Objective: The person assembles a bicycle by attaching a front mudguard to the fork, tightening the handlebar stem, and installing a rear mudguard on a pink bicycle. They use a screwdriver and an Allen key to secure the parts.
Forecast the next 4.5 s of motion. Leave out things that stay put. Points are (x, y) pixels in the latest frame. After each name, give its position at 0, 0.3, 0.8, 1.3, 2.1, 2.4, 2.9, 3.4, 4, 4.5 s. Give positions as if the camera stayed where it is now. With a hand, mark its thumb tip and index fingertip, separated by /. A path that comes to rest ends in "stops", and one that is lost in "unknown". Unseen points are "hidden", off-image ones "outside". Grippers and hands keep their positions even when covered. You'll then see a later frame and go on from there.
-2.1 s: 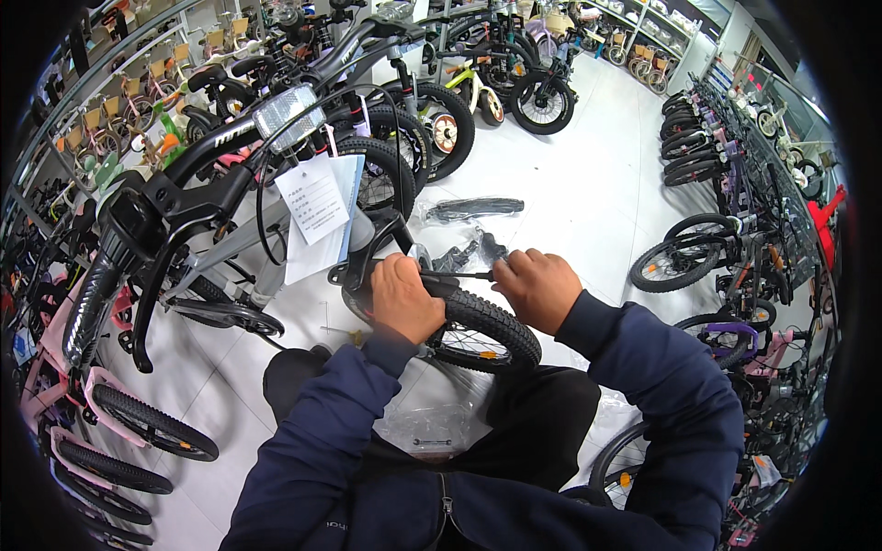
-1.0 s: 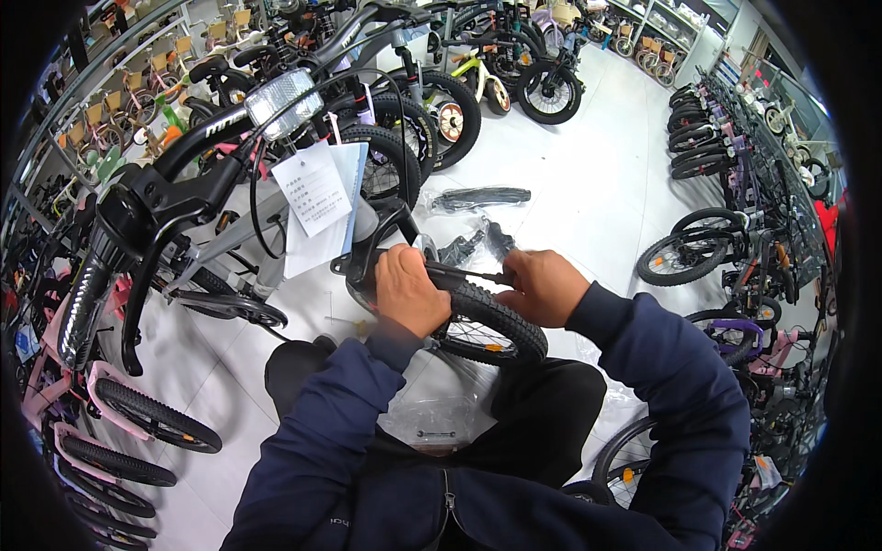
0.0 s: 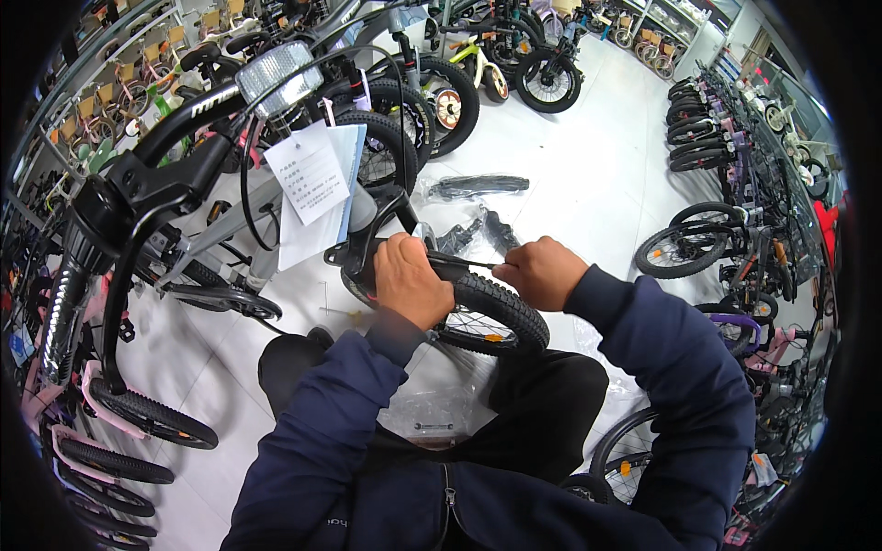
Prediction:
gray bicycle: (291, 223) (291, 222) (290, 222) (293, 223) (289, 228) (282, 231) (287, 236) (299, 222) (311, 220) (315, 220)
red-handled screwdriver: (493, 267) (498, 256) (500, 267) (493, 272) (489, 260) (512, 250) (495, 243) (487, 249) (514, 226) (506, 220)
right hand: (500, 275)/(517, 276) (502, 272)/(520, 261) (502, 273)/(519, 268) (499, 282)/(512, 277) (494, 265)/(516, 269) (506, 273)/(527, 278) (479, 270)/(492, 279) (476, 274)/(492, 281) (495, 241)/(505, 250) (492, 240)/(500, 248)

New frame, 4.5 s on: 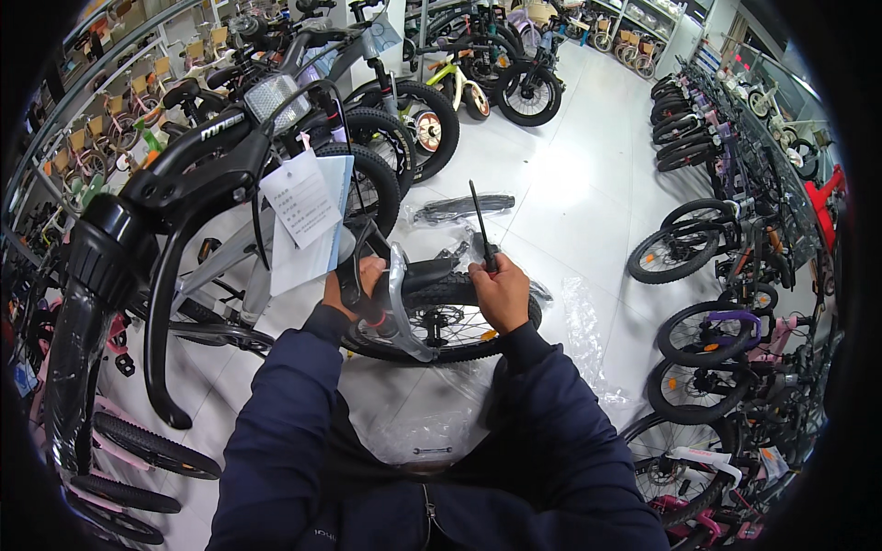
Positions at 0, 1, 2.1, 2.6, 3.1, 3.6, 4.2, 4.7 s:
gray bicycle: (296, 259) (310, 256) (308, 240) (303, 237) (295, 234) (295, 234) (295, 234) (303, 236)
red-handled screwdriver: (487, 245) hidden (535, 240) (525, 239) (524, 240) (511, 239) (515, 239) (502, 240)
left hand: (376, 262)/(380, 268) (379, 305)/(368, 293) (401, 297)/(366, 279) (416, 296)/(402, 266) (386, 279)/(381, 275) (331, 236)/(326, 230) (264, 137)/(240, 124) (405, 284)/(365, 264)
right hand: (473, 267)/(483, 273) (667, 529)/(620, 519) (526, 231)/(514, 249) (512, 235)/(501, 252) (510, 234)/(500, 253) (496, 239)/(485, 261) (499, 240)/(489, 262) (485, 244)/(478, 265)

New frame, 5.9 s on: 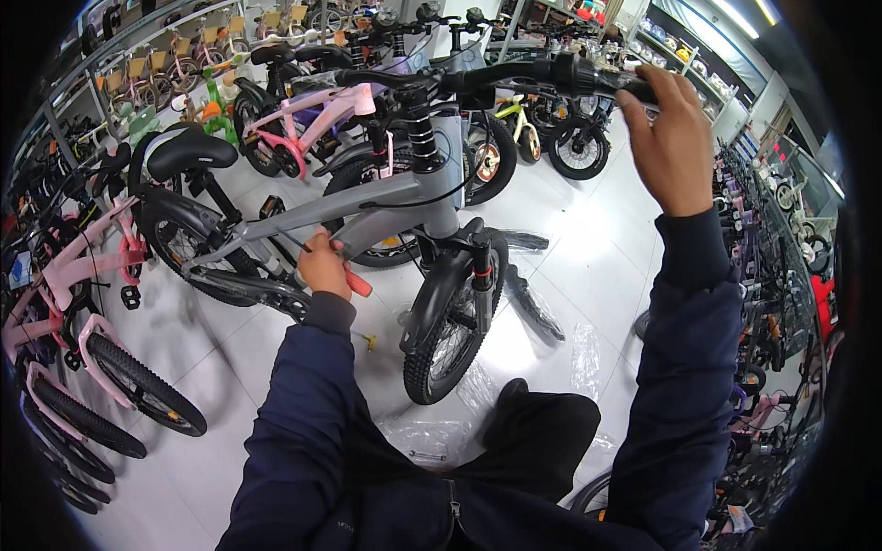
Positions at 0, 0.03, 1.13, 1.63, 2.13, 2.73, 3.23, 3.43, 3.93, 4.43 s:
gray bicycle: (383, 223) (381, 222) (415, 245) (418, 212) (392, 223) (384, 244) (363, 254) (356, 268) (351, 332) (343, 345)
red-handled screwdriver: (335, 267) (334, 267) (521, 251) (578, 313) (651, 223) (639, 356) (478, 383) (424, 386) (499, 295) (628, 91)
left hand: (319, 229)/(329, 235) (321, 228)/(330, 233) (432, 108)/(420, 78) (450, 94)/(451, 67) (440, 104)/(447, 82) (401, 140)/(416, 111) (385, 174)/(407, 136) (368, 242)/(368, 199) (395, 306)/(361, 263) (404, 326)/(364, 277)
right hand: (625, 83)/(641, 65) (629, 86)/(644, 69) (543, 279)/(543, 261) (601, 264)/(593, 264) (664, 155)/(666, 99) (572, 366)/(547, 268) (470, 253)/(444, 189) (427, 367)/(384, 307) (520, 400)/(472, 323) unknown

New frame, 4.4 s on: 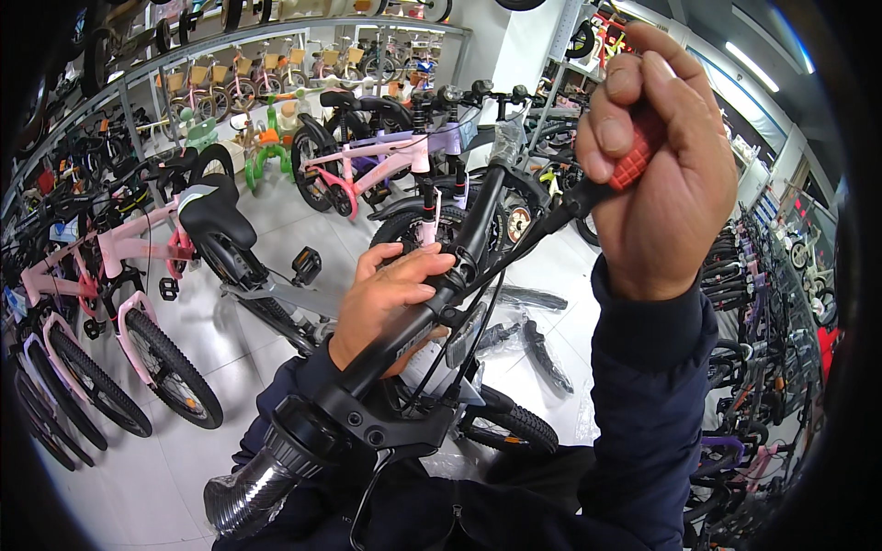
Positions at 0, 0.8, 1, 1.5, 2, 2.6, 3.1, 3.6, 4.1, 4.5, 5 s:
gray bicycle: (393, 351) (401, 335) (404, 334) (408, 329) (404, 334) (409, 330) (415, 328) (412, 328) (411, 328) (411, 339) (407, 339)
red-handled screwdriver: (586, 196) (488, 133) (503, 141) (528, 145) (538, 150) (547, 158) (542, 148) (554, 154) (554, 152) (553, 147) (545, 155)
left hand: (449, 333)/(431, 291) (446, 313)/(440, 274) (449, 310)/(440, 274) (456, 300)/(444, 261) (457, 297)/(443, 260) (471, 301)/(453, 270) (468, 300)/(453, 278) (465, 299)/(448, 272) (467, 295)/(457, 271) stops
right hand: (673, 72)/(629, 29) (466, 80)/(459, 46) (489, 79)/(483, 37) (536, 84)/(544, 48) (548, 80)/(550, 45) (572, 64)/(535, 28) (570, 75)/(545, 47) (567, 79)/(554, 45) (603, 62)/(550, 23) (541, 70)/(548, 35) (531, 82)/(562, 54)

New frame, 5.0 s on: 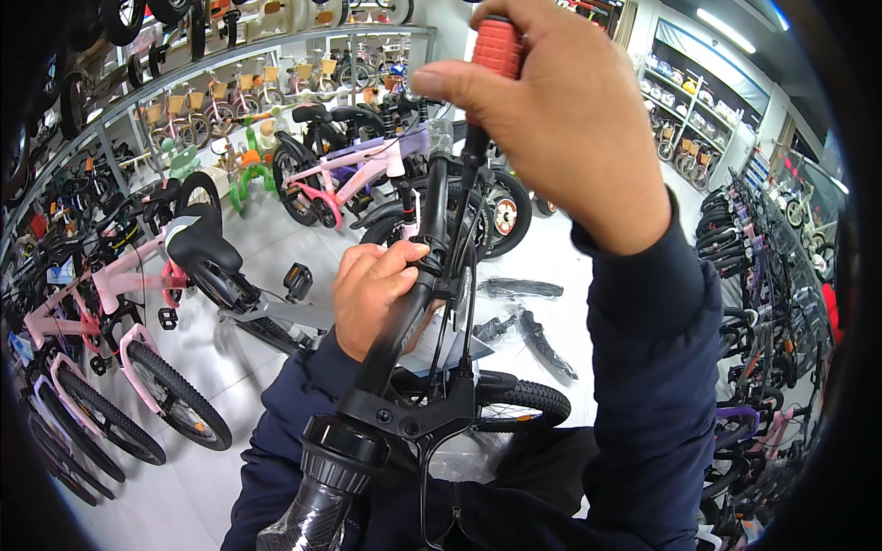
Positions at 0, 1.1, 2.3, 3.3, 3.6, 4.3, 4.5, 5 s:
gray bicycle: (386, 344) (382, 339) (395, 337) (347, 316) (364, 322) (396, 313) (399, 306) (395, 305)
red-handled screwdriver: (475, 145) (440, 137) (455, 130) (518, 462) (600, 426) (689, 330) (704, 342) (696, 328)
left hand: (435, 293)/(413, 268) (435, 293)/(412, 269) (445, 281)/(423, 252) (490, 241)/(489, 217) (484, 249)/(478, 216) (339, 285)/(347, 293) (339, 278)/(351, 281) (362, 269)/(367, 274)
right hand: (444, 73)/(483, 38) (412, 97)/(415, 55) (428, 68)/(443, 20) (487, 521)/(446, 419) (531, 480)/(538, 375) (648, 390)/(638, 286) (654, 406)/(656, 293) (708, 408)/(700, 373)

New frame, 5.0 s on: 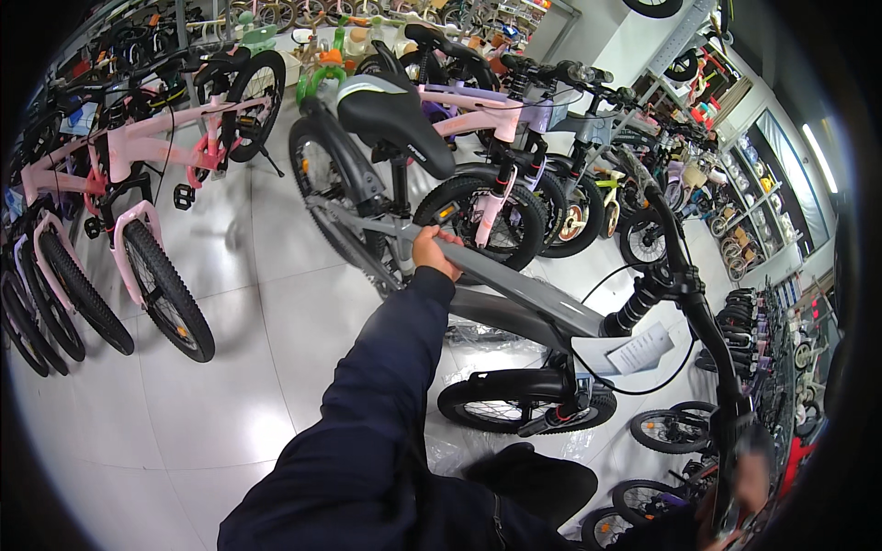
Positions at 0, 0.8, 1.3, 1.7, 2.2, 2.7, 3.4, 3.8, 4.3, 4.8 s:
gray bicycle: (489, 296) (553, 330) (515, 289) (459, 231) (423, 205) (385, 184) (391, 152) (392, 137) (385, 131) (468, 186)
red-handled screwdriver: (757, 455) (763, 437) (746, 410) (695, 424) (519, 361) (474, 343) (472, 304) (472, 290) (456, 409) (435, 418)
left hand: (433, 224)/(436, 231) (522, 377)/(516, 365) (525, 390)/(513, 374) (493, 361)/(477, 341) (429, 306)/(399, 280) (383, 275)/(358, 257) (388, 224)/(376, 211) (383, 213)/(371, 203) (381, 207)/(362, 194) (640, 494)/(648, 482)
right hand: (726, 514)/(737, 487) (735, 474)/(749, 384) (705, 416)/(723, 335) (637, 414)/(672, 349) (501, 361)/(516, 341) (451, 354)/(472, 330) (452, 309)/(467, 295) (456, 291)/(473, 277) (444, 402)/(450, 413) (419, 415)/(428, 425)

